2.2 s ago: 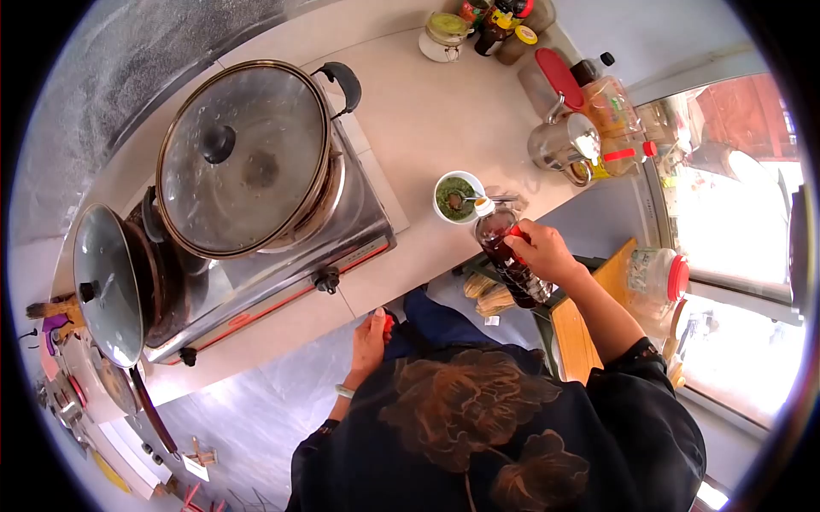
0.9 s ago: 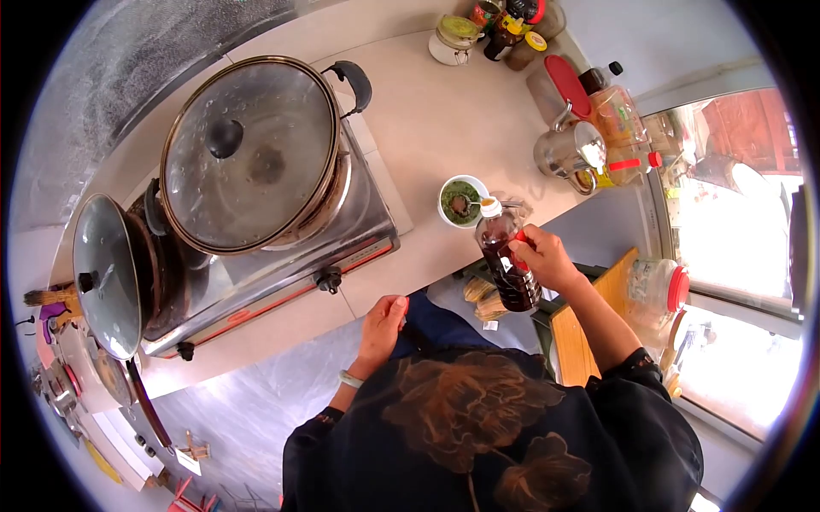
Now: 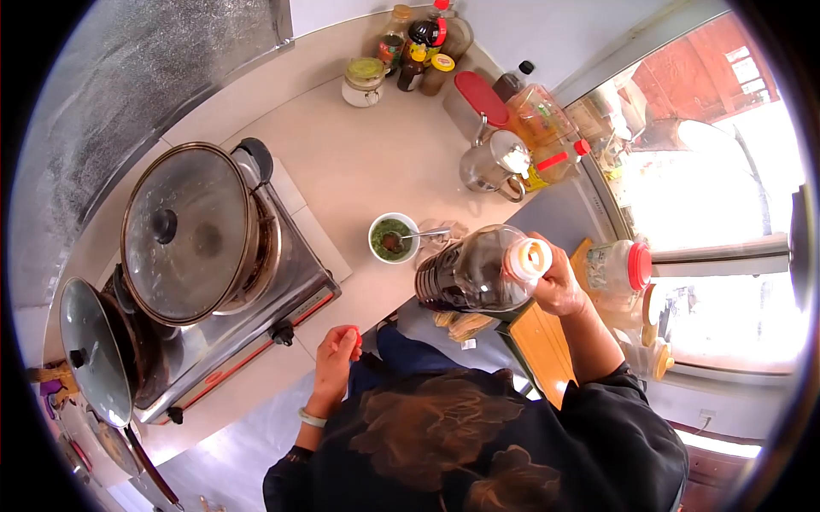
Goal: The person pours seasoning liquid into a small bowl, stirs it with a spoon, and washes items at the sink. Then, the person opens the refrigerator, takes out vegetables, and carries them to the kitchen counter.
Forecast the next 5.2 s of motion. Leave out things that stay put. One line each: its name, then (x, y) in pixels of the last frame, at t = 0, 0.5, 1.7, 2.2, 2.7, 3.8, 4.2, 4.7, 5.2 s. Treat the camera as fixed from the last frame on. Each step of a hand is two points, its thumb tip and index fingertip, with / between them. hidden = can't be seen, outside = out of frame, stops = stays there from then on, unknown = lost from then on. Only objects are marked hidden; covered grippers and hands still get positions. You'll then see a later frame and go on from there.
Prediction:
large plastic bottle of dark seasoning: (477, 270) (467, 376) (440, 317) (450, 301) (475, 284) (474, 306) (511, 319) (517, 314) (500, 311)
red bottle cap: (357, 340) (345, 358) (416, 333) (444, 296) (483, 289) (462, 302) (511, 315) (519, 298) (490, 293)
small beige rag: (438, 238) (438, 238) (438, 238) (438, 238) (438, 238) (438, 238) (460, 234) (478, 300) (496, 301)
left hand: (351, 331)/(358, 330) (341, 344)/(347, 347) (427, 351)/(420, 312) (452, 319)/(443, 275) (459, 301)/(496, 270) (454, 262)/(451, 243) (443, 257)/(456, 233) (478, 283)/(466, 299) (491, 320)/(489, 291)
right hand: (511, 277)/(511, 265) (525, 359)/(514, 357) (478, 313)/(471, 302) (486, 310)/(485, 296) (504, 299)/(508, 283) (493, 320)/(497, 312) (522, 335)/(530, 330) (526, 330)/(530, 328) (504, 334)/(511, 332)

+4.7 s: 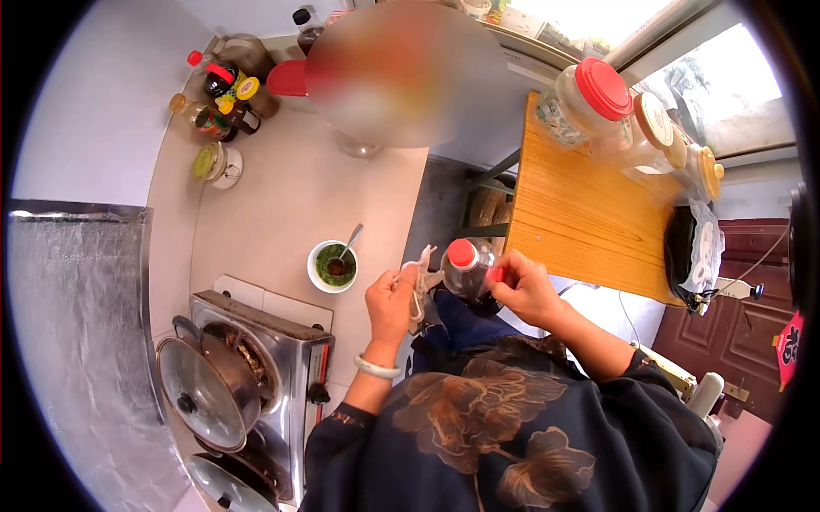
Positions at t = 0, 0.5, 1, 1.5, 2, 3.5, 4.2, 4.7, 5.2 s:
large plastic bottle of dark seasoning: (470, 271) (441, 288) (441, 328) (464, 379) (447, 354) hidden hidden (269, 44) (258, 67)
red bottle cap: (461, 253) (414, 282) (416, 336) (434, 399) (423, 372) hidden hidden (260, 23) hidden
small beige rag: (420, 284) (410, 298) (412, 338) (443, 374) (404, 362) hidden hidden (388, 410) (377, 413)
left hand: (410, 267)/(414, 286) (419, 321)/(403, 288) (411, 365)/(405, 333) (408, 408)/(443, 394) (412, 396)/(401, 378) unknown
right hand: (491, 282)/(497, 275) (459, 313)/(466, 304) (465, 345)/(473, 339) (481, 363)/(469, 353) (477, 356)/(471, 347) unknown

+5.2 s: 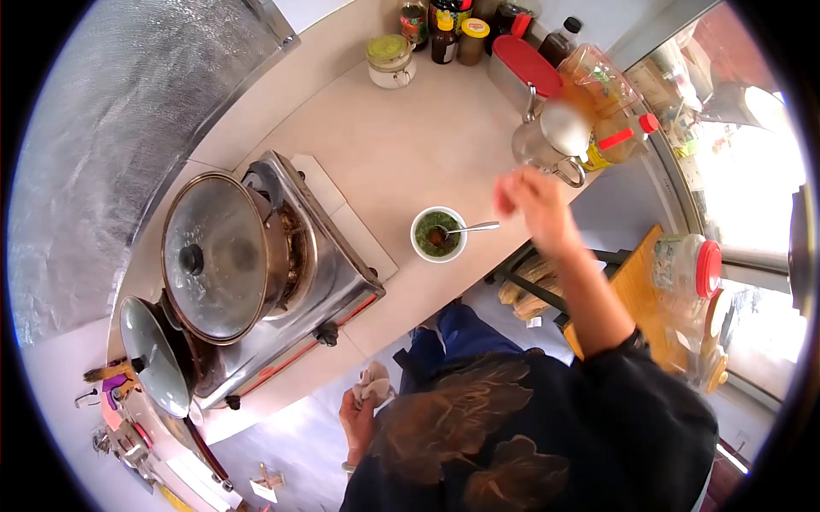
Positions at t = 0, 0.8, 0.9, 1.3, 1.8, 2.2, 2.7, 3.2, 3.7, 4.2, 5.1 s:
small beige rag: (373, 385) (341, 407) (342, 405) (341, 407) (339, 408) (339, 408) (339, 409) (343, 410) stops
metal spoon: (468, 229) (461, 228) (459, 226) (468, 243) (462, 230) (467, 242) (460, 235) (457, 255) (456, 235) (455, 262) (463, 251)
left hand: (372, 394)/(368, 388) (342, 413)/(337, 407) stops
right hand: (508, 178)/(501, 189) (484, 228)/(476, 228) (478, 234)/(471, 230) (485, 243)/(477, 242) (490, 236)/(479, 233) (481, 247)/(476, 242) (474, 248)/(469, 239) (476, 264)/(469, 257) (472, 257)/(466, 246) (475, 274)/(469, 265) (481, 252)/(474, 248)

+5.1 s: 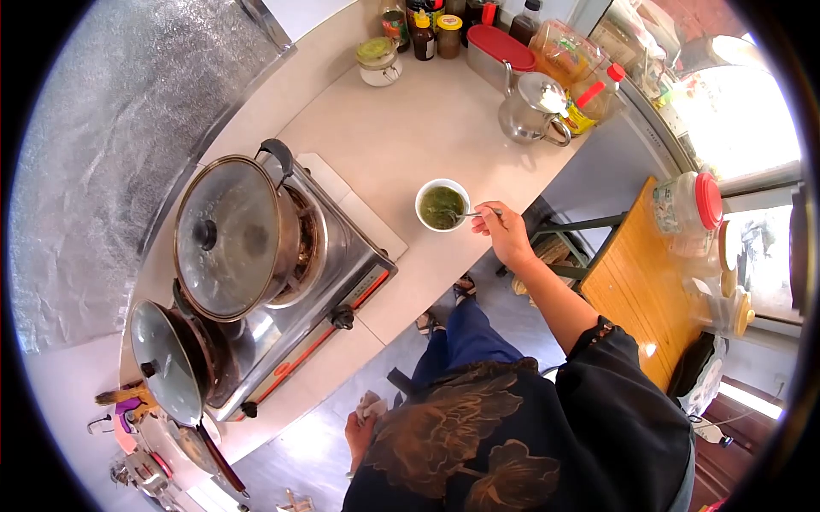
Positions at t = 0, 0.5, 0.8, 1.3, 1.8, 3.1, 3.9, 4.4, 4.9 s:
small beige rag: (370, 408) (368, 409) (366, 409) (353, 422) (378, 451) outside outside (271, 510) (280, 511)
small white bowl of green sauce: (442, 205) (442, 205) (442, 205) (442, 205) (436, 205) (298, 466) (204, 453) (172, 413) (162, 389)
metal spoon: (468, 215) (460, 212) (461, 211) (470, 221) (470, 216) (303, 460) (207, 453) (173, 413) (163, 389)
left hand: (359, 414)/(362, 410) (360, 414)/(363, 410) (352, 415)/(358, 412) (359, 430)/(356, 434) (380, 456)/(377, 455) outside outside (272, 511)/(271, 510) (280, 511)/(284, 511)
right hand: (484, 211)/(477, 210) (479, 215)/(473, 211) (481, 216)/(475, 210) (465, 240)/(464, 233) (450, 220)/(444, 214) (311, 465)/(308, 461) (213, 456)/(211, 449) (179, 417)/(179, 412) (169, 393)/(169, 389)

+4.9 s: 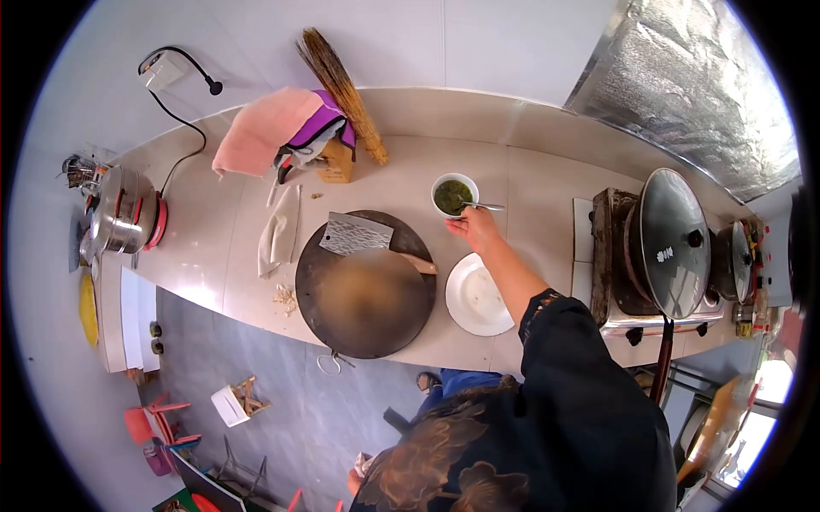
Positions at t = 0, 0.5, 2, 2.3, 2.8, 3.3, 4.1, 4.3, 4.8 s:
small beige rag: (364, 463) (372, 459) (299, 407) (263, 407) (257, 424) (248, 441) (148, 393) (138, 375) (120, 342)
small white bowl of green sauce: (455, 196) (430, 182) stops
metal spoon: (480, 205) (454, 190) stops
white plate: (482, 296) (482, 296) (479, 307) (403, 338) (271, 370) (242, 392) (139, 359) (129, 342) (123, 313)
left hand: (370, 465)/(365, 466) (374, 462)/(370, 461) (285, 399)/(300, 403) (260, 390)/(265, 388) (253, 403)/(258, 386) (239, 421)/(241, 408) (141, 379)/(143, 372) (131, 363)/(133, 358) (119, 333)/(123, 328)
right hand: (464, 213)/(457, 208) (439, 196)/(436, 194) (518, 323)/(511, 320) (448, 355)/(441, 351) (300, 364)/(301, 367) (261, 372)/(267, 376) (204, 347)/(208, 349) (186, 324)/(191, 332) (187, 332)/(195, 331)

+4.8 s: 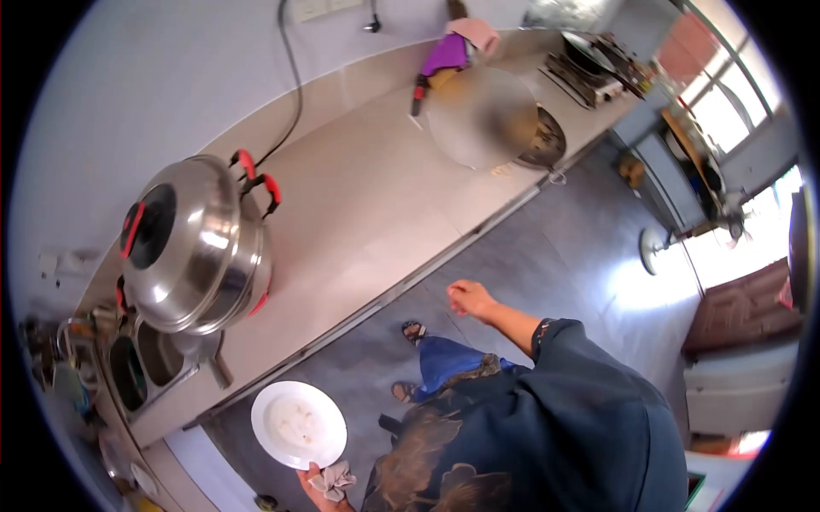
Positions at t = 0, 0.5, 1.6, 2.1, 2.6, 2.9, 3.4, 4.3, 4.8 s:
small beige rag: (334, 480) (352, 410) (378, 274) (372, 277) (374, 278) (385, 283) (470, 235) (495, 197) (500, 192)
white plate: (299, 425) (347, 334) (377, 217) stops
left hand: (321, 465)/(312, 456) (341, 384)/(333, 370) (370, 257)/(366, 251) (362, 259)/(358, 255) (362, 257)/(361, 255) (380, 264)/(380, 265) (467, 216)/(464, 216) (498, 186)/(489, 167) (499, 180)/(495, 164)
right hand: (449, 291)/(448, 291) (510, 212)/(513, 210) (488, 172)/(494, 165) (483, 154)/(481, 157) (515, 167)/(511, 166) (521, 174)/(518, 169) (509, 166)/(503, 161) (511, 182)/(510, 170) (505, 180)/(503, 166)

